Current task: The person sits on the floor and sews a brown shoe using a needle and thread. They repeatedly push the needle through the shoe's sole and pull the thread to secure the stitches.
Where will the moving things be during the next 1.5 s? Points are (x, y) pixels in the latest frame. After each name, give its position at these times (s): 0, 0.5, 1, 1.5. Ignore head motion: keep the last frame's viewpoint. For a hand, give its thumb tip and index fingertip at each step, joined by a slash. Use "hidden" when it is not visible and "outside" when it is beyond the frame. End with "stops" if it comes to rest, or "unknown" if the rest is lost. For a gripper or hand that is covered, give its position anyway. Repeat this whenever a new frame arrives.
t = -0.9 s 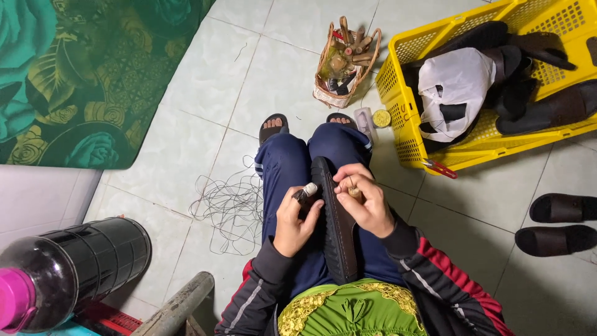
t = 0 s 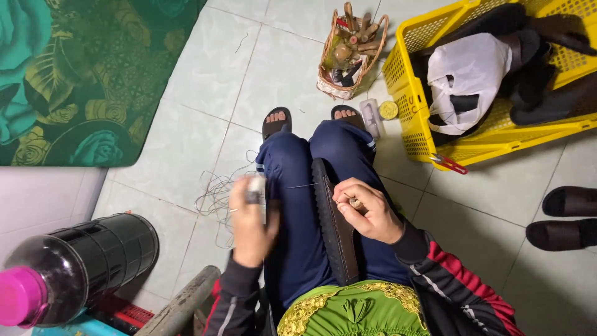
wooden-handled sewing awl: (354, 203) (359, 187) (358, 180) (348, 181)
long black thread: (222, 199) (237, 191) (238, 184) (232, 191)
left hand: (273, 201)/(261, 190) (302, 212)/(316, 219) (285, 203)/(302, 218) (315, 235)/(327, 243)
right hand: (339, 204)/(340, 205) (348, 188)/(345, 189) (344, 183)/(343, 184) (336, 188)/(335, 181)

